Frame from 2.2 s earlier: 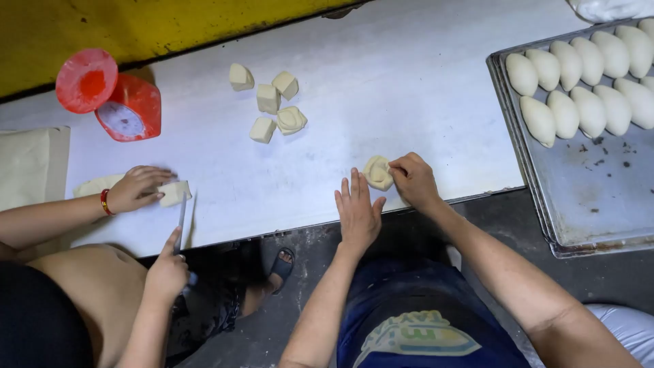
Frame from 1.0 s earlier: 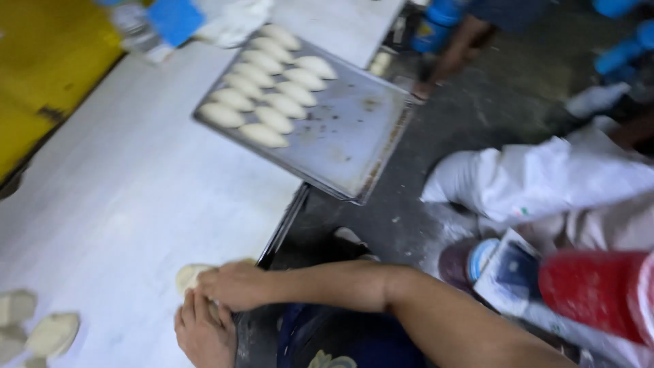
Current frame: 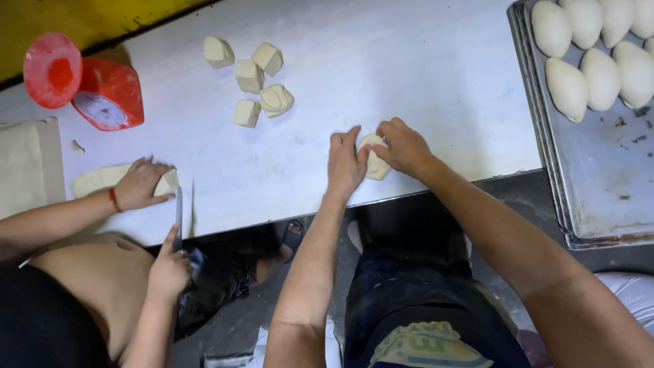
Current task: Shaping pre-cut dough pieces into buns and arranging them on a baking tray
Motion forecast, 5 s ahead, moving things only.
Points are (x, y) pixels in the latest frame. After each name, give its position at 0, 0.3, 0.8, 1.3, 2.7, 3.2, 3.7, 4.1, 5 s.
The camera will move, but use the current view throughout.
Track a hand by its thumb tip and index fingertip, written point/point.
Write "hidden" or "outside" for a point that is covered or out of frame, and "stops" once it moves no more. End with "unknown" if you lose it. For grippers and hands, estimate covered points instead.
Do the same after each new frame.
left hand: (367, 146)/(357, 129) (367, 148)/(367, 137) (365, 159)/(357, 134) (369, 166)/(367, 154) (361, 170)/(364, 133) (373, 175)/(376, 147) (370, 153)/(367, 124) (375, 161)/(371, 133) (373, 154)/(371, 124)
right hand: (376, 147)/(381, 137) (375, 151)/(375, 133) (361, 128)/(376, 135) (354, 123)/(368, 145) (361, 128)/(371, 141) (367, 143)/(376, 153) (367, 120)/(377, 131) (358, 111)/(370, 138) (371, 115)/(383, 126)

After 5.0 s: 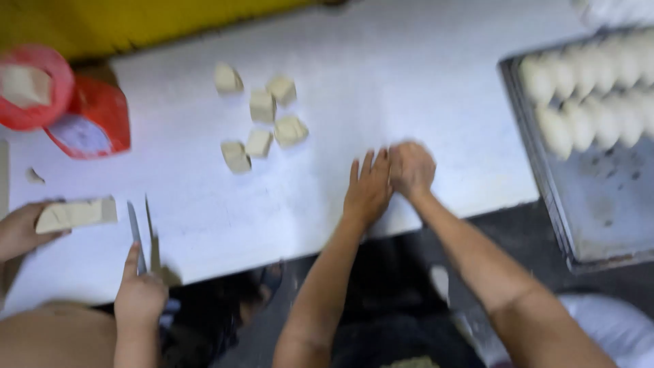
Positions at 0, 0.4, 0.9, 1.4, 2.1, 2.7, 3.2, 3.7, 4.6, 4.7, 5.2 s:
pale dough piece: (391, 178) (391, 182) (432, 194) (397, 154) (404, 191) (402, 163) (391, 190) outside outside stops
left hand: (391, 182)/(388, 153) (391, 188)/(386, 162) (423, 182)/(409, 159) (400, 141)/(392, 125) (402, 184)/(396, 159) (401, 145)/(396, 142) (346, 169)/(346, 162) (427, 174)/(419, 163) (432, 174)/(419, 167) (418, 180)/(411, 166) (552, 213)/(529, 198)
right hand: (391, 144)/(398, 155) (388, 154)/(389, 147) (428, 170)/(415, 147) (398, 136)/(393, 121) (395, 187)/(390, 165) (402, 145)/(391, 131) (396, 206)/(382, 181) outside outside outside outside

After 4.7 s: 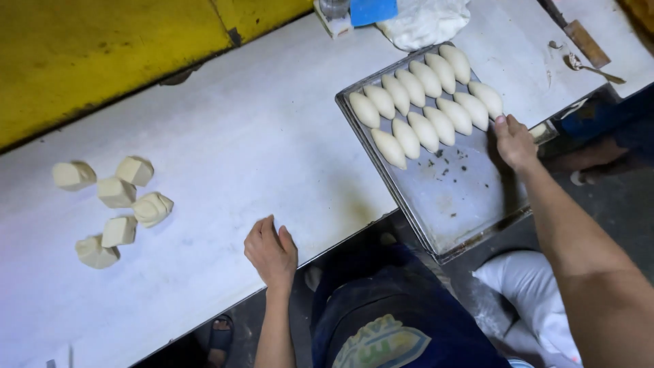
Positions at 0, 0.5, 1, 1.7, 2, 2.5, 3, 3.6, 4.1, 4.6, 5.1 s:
pale dough piece: (486, 100) (486, 100) (486, 100) (486, 100) (486, 100) (486, 100) (486, 100) (476, 114) (453, 126) stops
metal baking tray: (441, 151) (440, 155) (421, 164) (413, 166) stops
left hand: (280, 229)/(270, 217) (400, 228)/(386, 216) (396, 239)/(373, 222) (353, 147)/(339, 153) (357, 148)/(343, 153) (378, 144)/(363, 146) (403, 145)/(398, 133) (451, 153)/(442, 117) (458, 158)/(451, 124) (233, 264)/(220, 256) (112, 247)/(91, 234)
right hand: (500, 116)/(510, 115) (509, 105)/(513, 118) (482, 132)/(479, 130) (366, 143)/(376, 145) (364, 143)/(375, 144) (384, 134)/(393, 134) (415, 130)/(416, 129) (466, 124)/(472, 112) (479, 124)/(483, 109) (333, 244)/(326, 238) (280, 243)/(276, 237)

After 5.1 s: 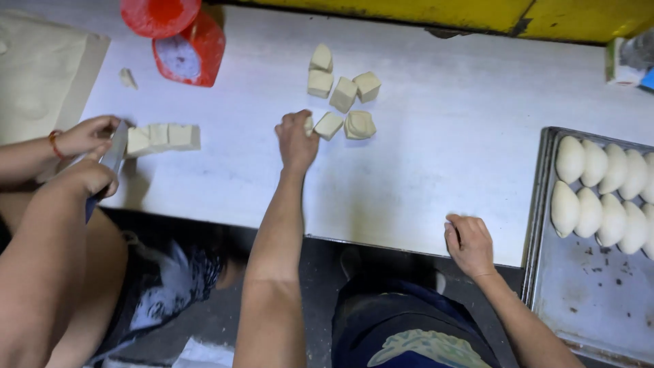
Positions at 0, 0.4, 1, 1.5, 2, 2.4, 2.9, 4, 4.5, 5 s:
pale dough piece: (307, 125) (413, 218) (467, 265) (413, 243) (394, 231) (427, 238) (427, 204) (430, 201) (427, 198) (429, 204)
left hand: (314, 135)/(310, 115) (414, 221)/(411, 199) (477, 262)/(464, 250) (398, 211)/(410, 231) (383, 202)/(402, 227) (407, 212)/(409, 226) (405, 210)/(396, 194) (429, 234)/(428, 201) (417, 182)/(418, 176) (431, 184)/(431, 180)
right hand: (448, 226)/(448, 219) (422, 222)/(427, 200) (456, 275)/(463, 243) (408, 257)/(420, 236) (414, 194)/(393, 215) (431, 247)/(430, 237) (443, 219)/(456, 204) (436, 209)/(434, 206) (444, 192)/(452, 178) (435, 192)/(438, 182)

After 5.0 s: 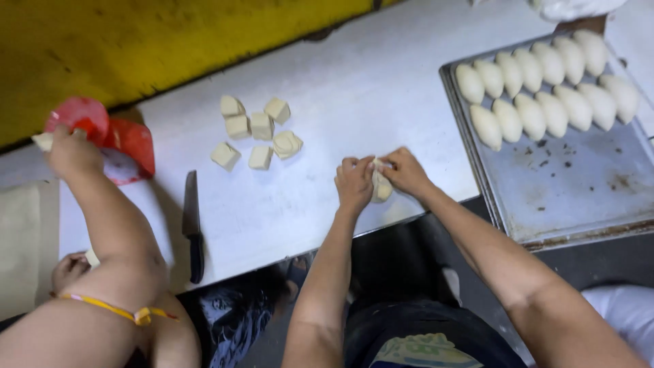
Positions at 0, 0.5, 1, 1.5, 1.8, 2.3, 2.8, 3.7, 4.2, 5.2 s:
pale dough piece: (379, 181) (365, 183) (367, 180) (366, 176) (373, 186) (369, 182) (371, 183) (377, 188) (377, 193) (398, 188)
left hand: (371, 164)/(371, 160) (364, 186)/(359, 161) (366, 184)/(365, 172) (367, 185)/(365, 168) (370, 186)/(368, 169) (372, 191)/(371, 173) (372, 191)/(368, 168) (379, 196)/(379, 168) (381, 198)/(378, 174) (399, 187)/(378, 159)
right hand: (378, 168)/(378, 159) (357, 153)/(369, 162) (363, 153)/(373, 163) (366, 146)/(373, 159) (362, 143)/(370, 166) (366, 148)/(374, 167) (371, 151)/(378, 165) (375, 164)/(383, 175) (375, 168)/(384, 177) (406, 172)/(400, 150)

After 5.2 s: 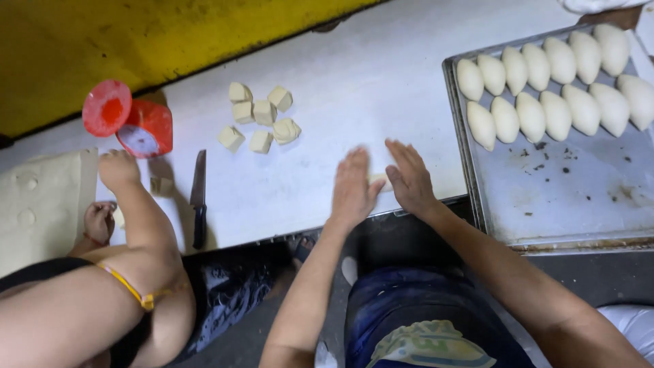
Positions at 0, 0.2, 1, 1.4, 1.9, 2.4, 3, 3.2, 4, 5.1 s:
pale dough piece: (380, 182) (383, 180) (375, 160) (380, 145) (364, 165) (501, 172) (493, 169) (491, 165) (474, 165) (474, 165)
pale dough piece: (161, 186) (161, 186) (161, 186) (161, 186) (161, 186) (161, 186) (161, 186) (161, 186) (289, 193) (373, 153)
left hand: (383, 181)/(365, 151) (397, 179)/(387, 154) (383, 155)/(385, 131) (387, 136)/(390, 122) (337, 172)/(335, 162) (352, 173)/(351, 168) (361, 172)/(358, 163) (360, 170)/(354, 159) (340, 210)/(325, 191) (388, 163)/(385, 147)
right hand: (387, 166)/(385, 144) (370, 177)/(371, 152) (365, 157)/(365, 131) (378, 135)/(385, 114) (369, 180)/(366, 156) (480, 185)/(518, 157) (479, 183)/(500, 152) (476, 176)/(502, 152) (323, 201)/(328, 213) (391, 164)/(393, 143)

